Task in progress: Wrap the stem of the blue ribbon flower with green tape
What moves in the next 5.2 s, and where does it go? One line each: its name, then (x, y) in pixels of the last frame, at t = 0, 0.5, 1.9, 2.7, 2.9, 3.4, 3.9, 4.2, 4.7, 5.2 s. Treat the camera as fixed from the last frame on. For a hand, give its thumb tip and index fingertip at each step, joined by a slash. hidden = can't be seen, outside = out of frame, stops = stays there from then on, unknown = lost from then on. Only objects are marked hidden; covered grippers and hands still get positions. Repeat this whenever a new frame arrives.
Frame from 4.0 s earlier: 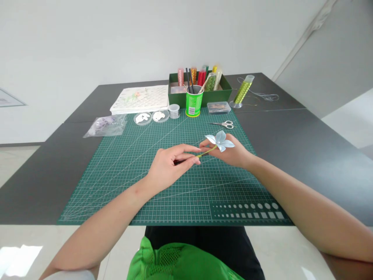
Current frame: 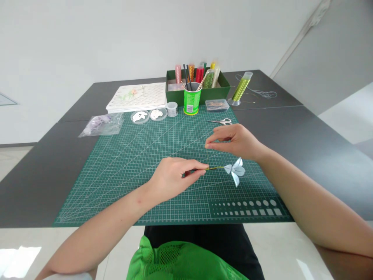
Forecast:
light blue ribbon flower with green stem: (226, 168) (225, 162) (200, 153) (208, 167) (216, 167) (218, 156) (193, 127) (193, 127) (201, 146) (211, 161)
left hand: (203, 170)/(209, 168) (202, 165)/(206, 159) (193, 159)/(193, 162) (196, 171)/(199, 176) (198, 173)/(200, 177) (199, 166)/(201, 168) (185, 143)/(188, 137) (183, 144)/(188, 139) (190, 157)/(194, 157) (194, 164)/(197, 165)
right hand: (205, 146)/(206, 149) (203, 147)/(205, 149) (208, 149)/(211, 157) (204, 154)/(205, 157) (204, 153)/(204, 156) (201, 153)/(203, 155) (197, 150)/(195, 155) (199, 153)/(198, 154) (205, 150)/(203, 156) (205, 147)/(208, 155)

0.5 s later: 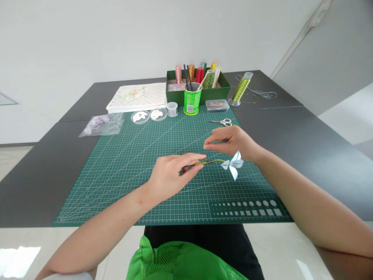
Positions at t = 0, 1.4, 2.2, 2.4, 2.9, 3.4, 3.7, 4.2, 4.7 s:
light blue ribbon flower with green stem: (225, 163) (200, 153) (208, 167) (216, 167) (218, 157) (193, 127) (193, 127) (201, 146) (211, 161)
left hand: (202, 165)/(206, 159) (193, 159)/(193, 162) (196, 172)/(199, 176) (197, 173)/(200, 177) (199, 166)/(201, 168) (185, 144)/(188, 137) (183, 144)/(188, 139) (190, 157)/(194, 158) (194, 164)/(197, 165)
right hand: (203, 147)/(205, 150) (208, 149)/(211, 157) (204, 154)/(205, 158) (204, 153)/(204, 156) (201, 153)/(203, 155) (197, 151)/(195, 155) (199, 153)/(197, 154) (205, 150)/(203, 156) (205, 147)/(208, 155)

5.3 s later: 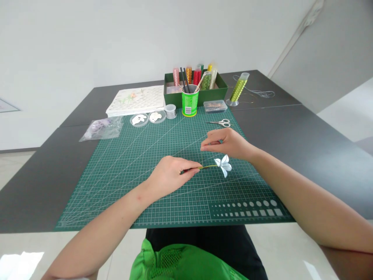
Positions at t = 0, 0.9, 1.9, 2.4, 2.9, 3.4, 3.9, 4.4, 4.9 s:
light blue ribbon flower with green stem: (217, 165) (191, 129) (197, 135) (189, 127) (198, 140) (204, 164) (216, 174) (197, 166) (215, 168)
left hand: (198, 169)/(204, 169) (184, 147)/(187, 140) (186, 150)/(192, 143) (183, 146)/(187, 139) (186, 153)/(188, 143) (193, 168)/(198, 171) (198, 176)/(204, 178) (194, 169)/(198, 175) (198, 172)/(203, 173)
right hand: (200, 149)/(201, 152) (213, 135)/(207, 131) (190, 152)/(183, 139) (194, 150)/(189, 148) (200, 149)/(198, 155) (198, 152)/(200, 156) (198, 155)/(200, 157) (198, 165)/(200, 170) (198, 155)/(201, 159)

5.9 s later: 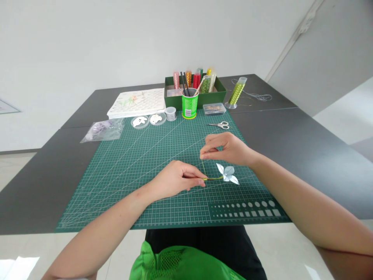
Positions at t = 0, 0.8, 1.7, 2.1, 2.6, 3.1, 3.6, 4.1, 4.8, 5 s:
light blue ribbon flower with green stem: (222, 177) (216, 162) (187, 129) (190, 131) (192, 132) (192, 132) (193, 133) (194, 137) (205, 166) (213, 170)
left hand: (205, 184)/(208, 183) (200, 166)/(201, 159) (184, 144)/(185, 139) (185, 146)/(186, 141) (186, 149)/(189, 143) (186, 149)/(189, 143) (186, 149)/(188, 144) (185, 151)/(188, 146) (196, 171)/(200, 171) (197, 175)/(201, 176)
right hand: (199, 158)/(201, 161) (200, 152)/(203, 154) (199, 156)/(200, 159) (201, 154)/(196, 136) (188, 151)/(184, 146) (193, 150)/(190, 152) (196, 150)/(195, 153) (198, 153)/(200, 158) (198, 153)/(203, 159) (198, 155)/(202, 162)

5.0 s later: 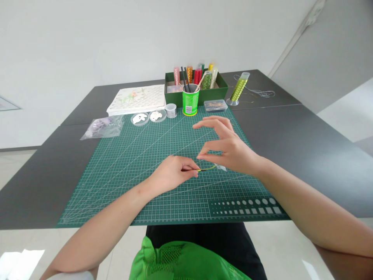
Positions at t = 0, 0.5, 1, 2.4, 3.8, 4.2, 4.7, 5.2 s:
light blue ribbon flower with green stem: (213, 167) (217, 171) (205, 142) (194, 134) (195, 155) (208, 164) (213, 168) (215, 169)
left hand: (198, 173)/(201, 174) (197, 175)/(203, 179) (193, 155)/(196, 153) (184, 148)/(188, 144) (189, 160)/(194, 159) (191, 163)/(197, 163) (195, 165)/(199, 166) (198, 163)/(200, 165)
right hand: (198, 152)/(203, 159) (198, 153)/(204, 155) (195, 149)/(202, 151) (196, 152)/(198, 158) (198, 150)/(200, 158) (196, 149)/(200, 155) stops

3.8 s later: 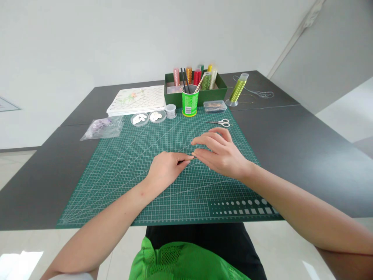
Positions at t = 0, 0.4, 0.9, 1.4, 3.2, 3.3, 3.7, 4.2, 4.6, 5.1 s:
light blue ribbon flower with green stem: (194, 156) (207, 164) (213, 168) (214, 169) (206, 149) (200, 141) (191, 134) (188, 133) (197, 145) (210, 170)
left hand: (188, 160)/(193, 160) (190, 163)/(196, 163) (194, 166)/(198, 166) (197, 164)/(199, 165) (195, 154)/(196, 151) (192, 150)/(192, 147) (191, 145)/(189, 145) (186, 144)/(186, 143) (193, 156)/(194, 158) (199, 175)/(200, 178)
right hand: (197, 150)/(199, 158) (195, 149)/(200, 156) (196, 151)/(199, 153) (196, 151)/(200, 153) (197, 151)/(204, 156) (198, 141)/(202, 148) (190, 151)/(185, 150) (194, 150)/(193, 156) (199, 153)/(198, 158) (195, 159)/(200, 163)

